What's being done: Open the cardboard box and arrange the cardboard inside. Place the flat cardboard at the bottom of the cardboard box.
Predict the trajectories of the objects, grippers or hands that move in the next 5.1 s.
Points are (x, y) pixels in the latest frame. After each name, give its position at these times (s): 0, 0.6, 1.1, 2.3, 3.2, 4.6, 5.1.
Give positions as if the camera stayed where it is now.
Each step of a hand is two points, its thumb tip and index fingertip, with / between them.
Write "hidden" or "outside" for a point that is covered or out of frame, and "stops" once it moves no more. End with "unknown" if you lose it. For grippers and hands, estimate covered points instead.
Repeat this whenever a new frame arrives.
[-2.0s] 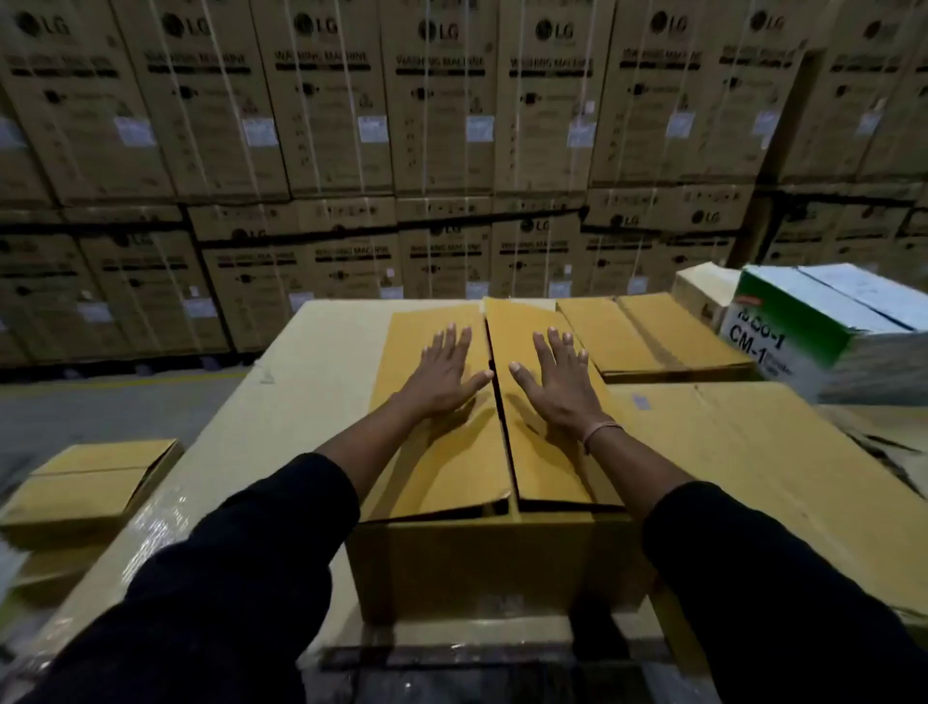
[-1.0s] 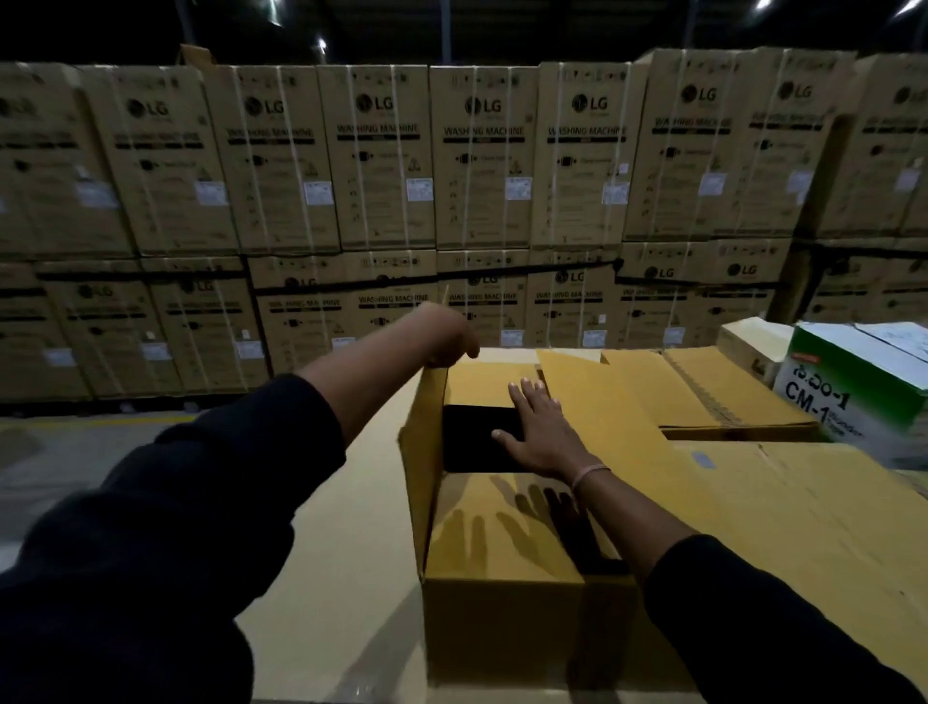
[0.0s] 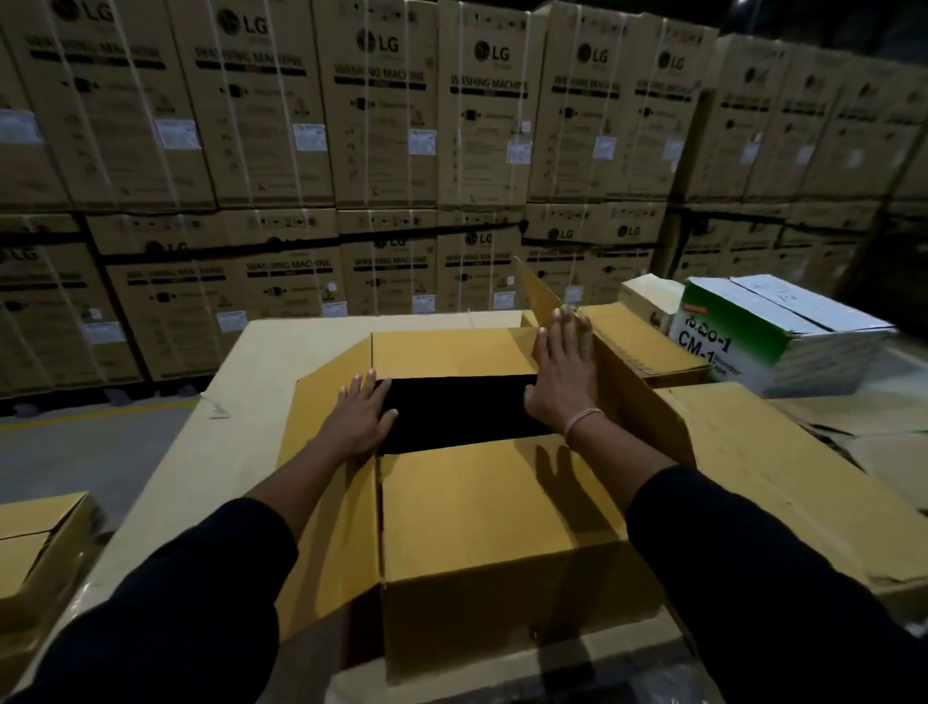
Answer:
large yellow-brown cardboard box: (486, 457) (494, 440) (490, 405) (496, 452) (608, 541) (542, 558) (405, 449)
left hand: (393, 408)/(386, 374) (466, 387)/(470, 350) (446, 277)/(470, 246) (491, 413)/(480, 438) (611, 474)/(579, 483) (561, 580)/(513, 597) (719, 459)/(697, 429)
right hand: (528, 377)/(547, 327) (587, 369)/(591, 356) (575, 364)/(576, 350) (527, 399)/(531, 425) (685, 504)/(655, 482) (619, 585)/(612, 557) (779, 470)/(788, 456)

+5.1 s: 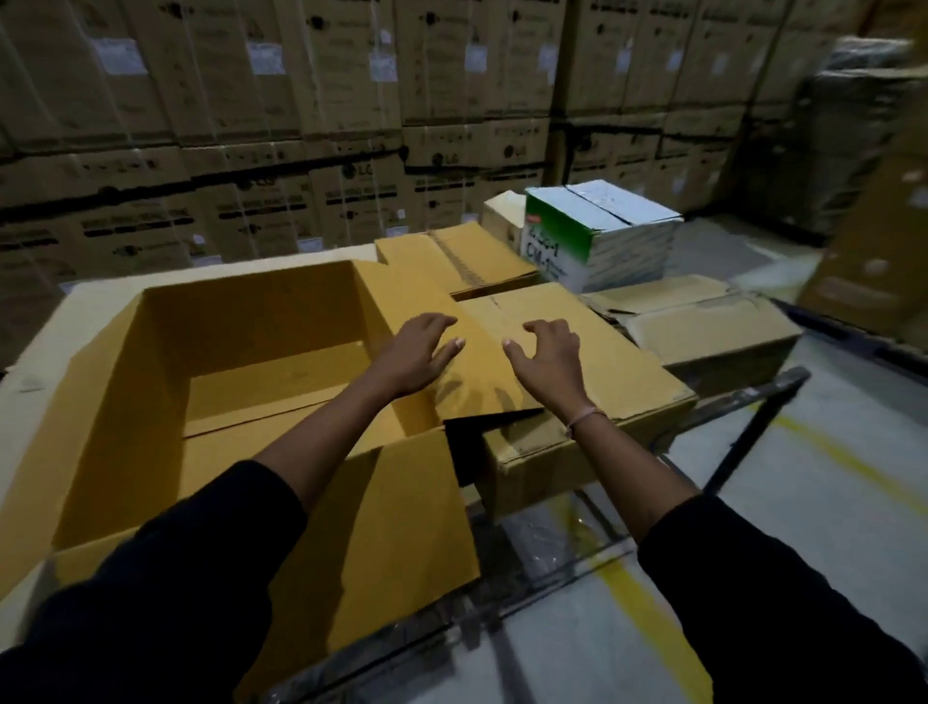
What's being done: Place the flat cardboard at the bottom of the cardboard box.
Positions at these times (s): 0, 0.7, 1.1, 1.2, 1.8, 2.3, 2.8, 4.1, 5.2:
flat tan cardboard box with small label: (558, 370) (558, 370) (536, 408) (537, 410) (542, 416) (531, 389) (541, 392) (549, 423) (599, 475)
left hand: (459, 342)/(452, 321) (552, 304)/(541, 283) (539, 299)/(520, 288) (541, 299)/(522, 289) (575, 332)/(553, 309) (631, 414)/(607, 383) (590, 440)/(534, 435) (609, 476)/(527, 456) (681, 513)/(587, 497)
right hand: (508, 344)/(526, 332) (616, 357)/(648, 346) (605, 348)/(629, 339) (607, 350)/(631, 342) (616, 367)/(631, 350) (622, 392)/(626, 367) (640, 414)/(642, 384) (650, 430)/(657, 386) (705, 468)/(709, 424)

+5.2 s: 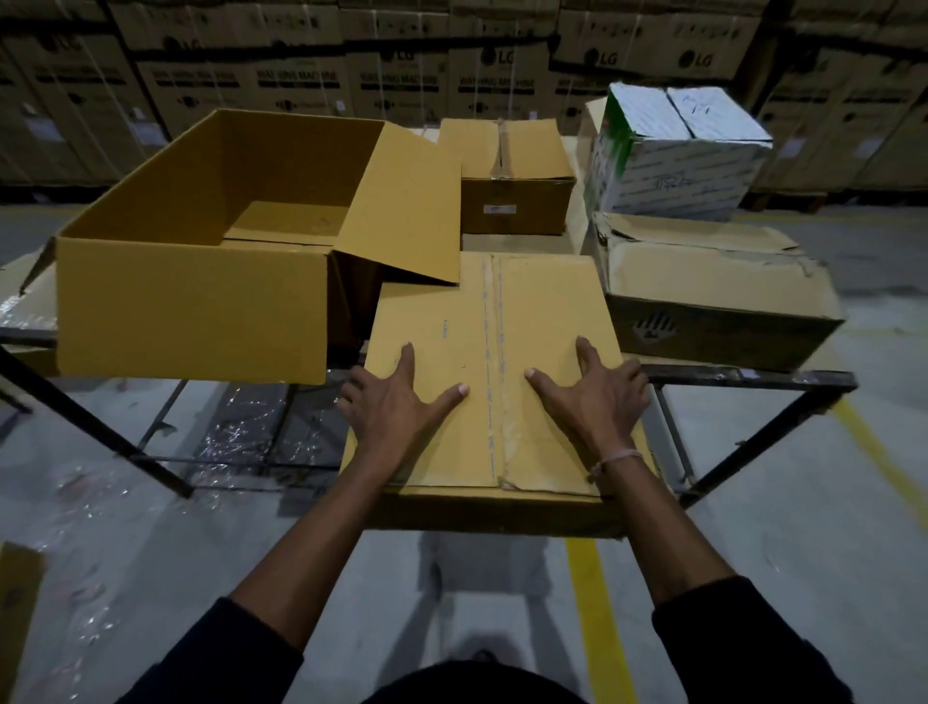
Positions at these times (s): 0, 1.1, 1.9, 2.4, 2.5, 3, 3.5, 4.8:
flat tan cardboard box with small label: (494, 370) (550, 470) (601, 321) (655, 294) (657, 250) (565, 70) outside (271, 199)
left hand: (465, 384)/(404, 345) (500, 504)/(424, 422) (563, 328)/(499, 270) (600, 300)/(517, 212) (599, 261)/(514, 177) (521, 73)/(451, 19) outside (249, 215)/(216, 196)
right hand: (532, 368)/(586, 343) (607, 475)/(689, 432) (655, 318)/(738, 295) (720, 292)/(827, 263) (722, 253)/(825, 225) (619, 61)/(698, 35) outside (293, 201)/(335, 186)

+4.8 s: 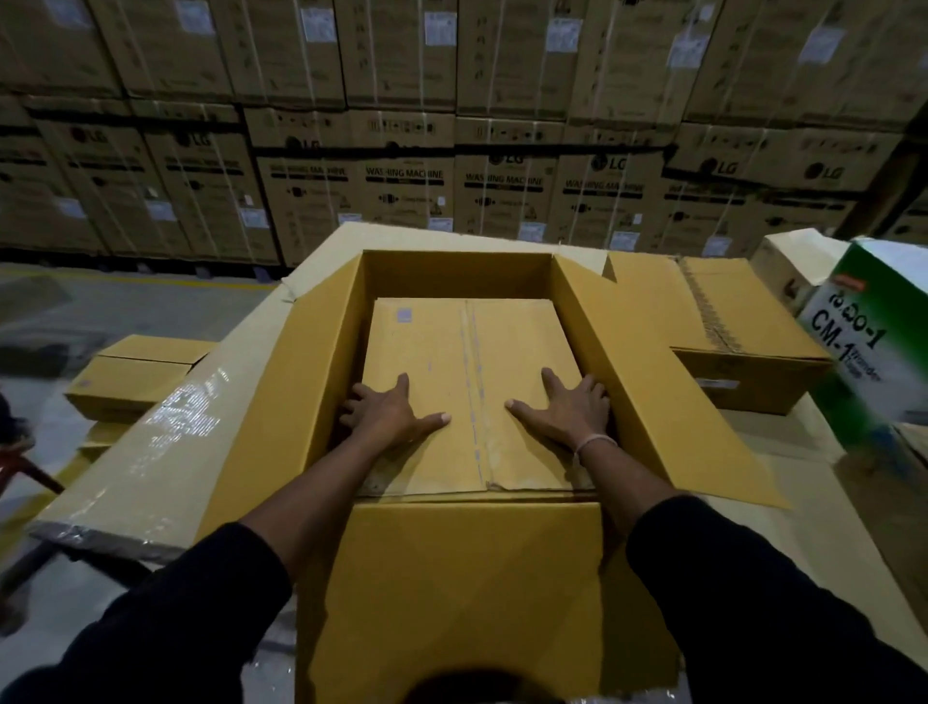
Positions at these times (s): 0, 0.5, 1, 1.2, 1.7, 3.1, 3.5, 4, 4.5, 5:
flat tan cardboard box with small label: (473, 392) (500, 401) (500, 402) (497, 407) (467, 398) (498, 384) (503, 382) (497, 382) (489, 408) (491, 415)
left hand: (451, 419)/(400, 380) (460, 429)/(425, 381) (510, 425)/(490, 367) (504, 384)/(501, 346) (385, 320)/(399, 301) (467, 250)/(455, 252) (456, 260)/(463, 225) (436, 275)/(450, 233) (416, 313)/(438, 265) (379, 271)/(374, 252)
right hand: (508, 401)/(548, 372) (530, 423)/(582, 393) (520, 413)/(583, 396) (505, 406)/(562, 389) (498, 382)/(507, 351) (594, 328)/(603, 340) (541, 432)/(557, 429) (599, 402)/(607, 417) (597, 473)/(588, 425) (657, 321)/(678, 310)

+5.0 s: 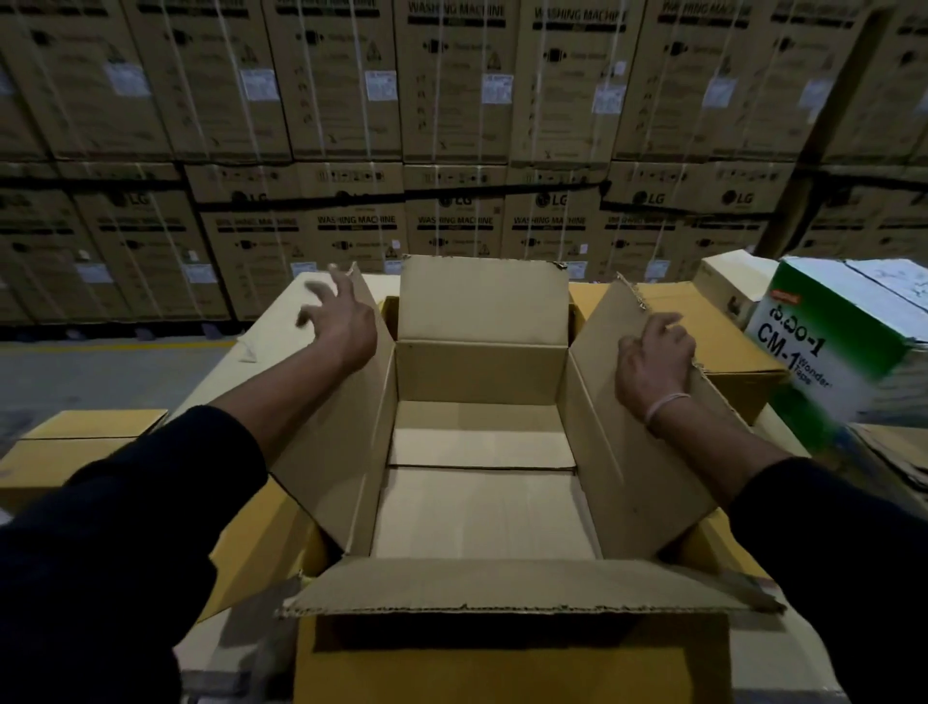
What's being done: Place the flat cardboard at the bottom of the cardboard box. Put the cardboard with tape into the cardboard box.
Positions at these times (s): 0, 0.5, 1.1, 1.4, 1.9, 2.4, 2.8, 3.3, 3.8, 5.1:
flat tan cardboard box with small label: (481, 464) (483, 483) (502, 503) outside stops
small cardboard box with printed tape: (703, 341) (703, 341) (703, 341) (703, 341) (703, 341) (703, 341) (703, 341) (686, 328) (660, 312) (736, 162)
left hand: (351, 328)/(344, 308) (357, 356)/(335, 326) (416, 350)/(415, 314) (495, 348)/(479, 293) (663, 304)/(625, 255) (806, 385)/(768, 334) (736, 350)/(704, 324) (687, 320)/(660, 296) (644, 310)/(608, 300) (706, 172)/(652, 151)
right hand: (633, 353)/(650, 341) (637, 359)/(653, 341) (572, 380)/(593, 320) (559, 347)/(594, 305) (714, 308)/(745, 275) (833, 371)/(838, 347) (764, 366)/(768, 338) (718, 347)/(724, 333) (699, 323)/(706, 317) (764, 187)/(794, 166)

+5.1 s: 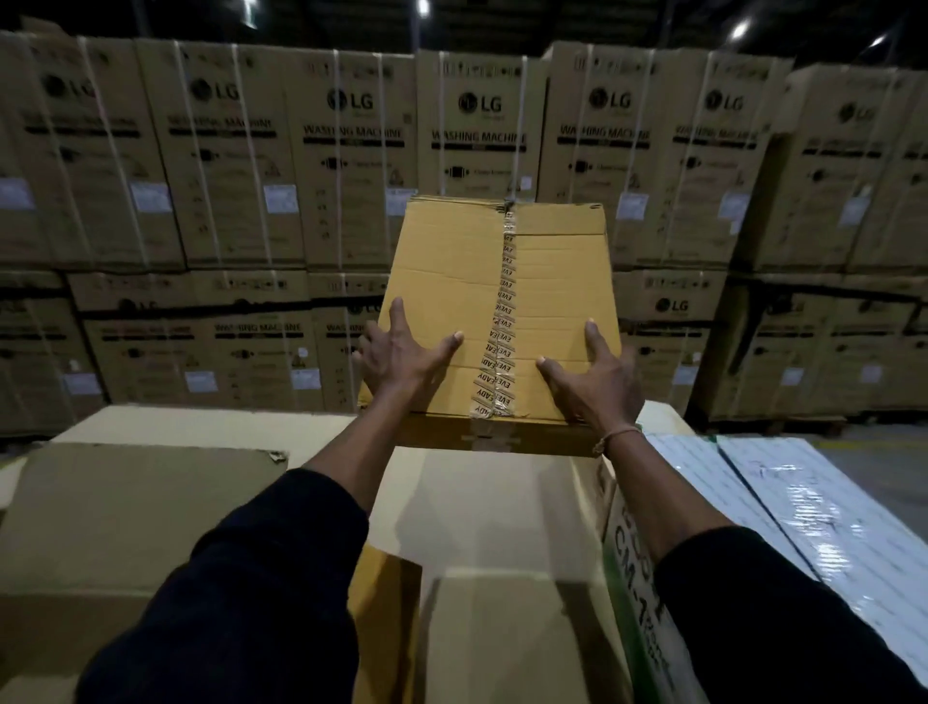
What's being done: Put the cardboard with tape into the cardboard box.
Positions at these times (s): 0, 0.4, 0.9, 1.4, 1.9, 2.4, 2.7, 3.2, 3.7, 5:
small cardboard box with printed tape: (502, 319) (523, 250) (395, 162) hidden outside outside outside outside outside outside
left hand: (460, 331)/(396, 300) (460, 268)/(359, 230) (270, 217)/(96, 142) outside outside outside outside outside outside outside
right hand: (541, 355)/(591, 323) (584, 299)/(652, 245) (507, 267)/(650, 146) unknown

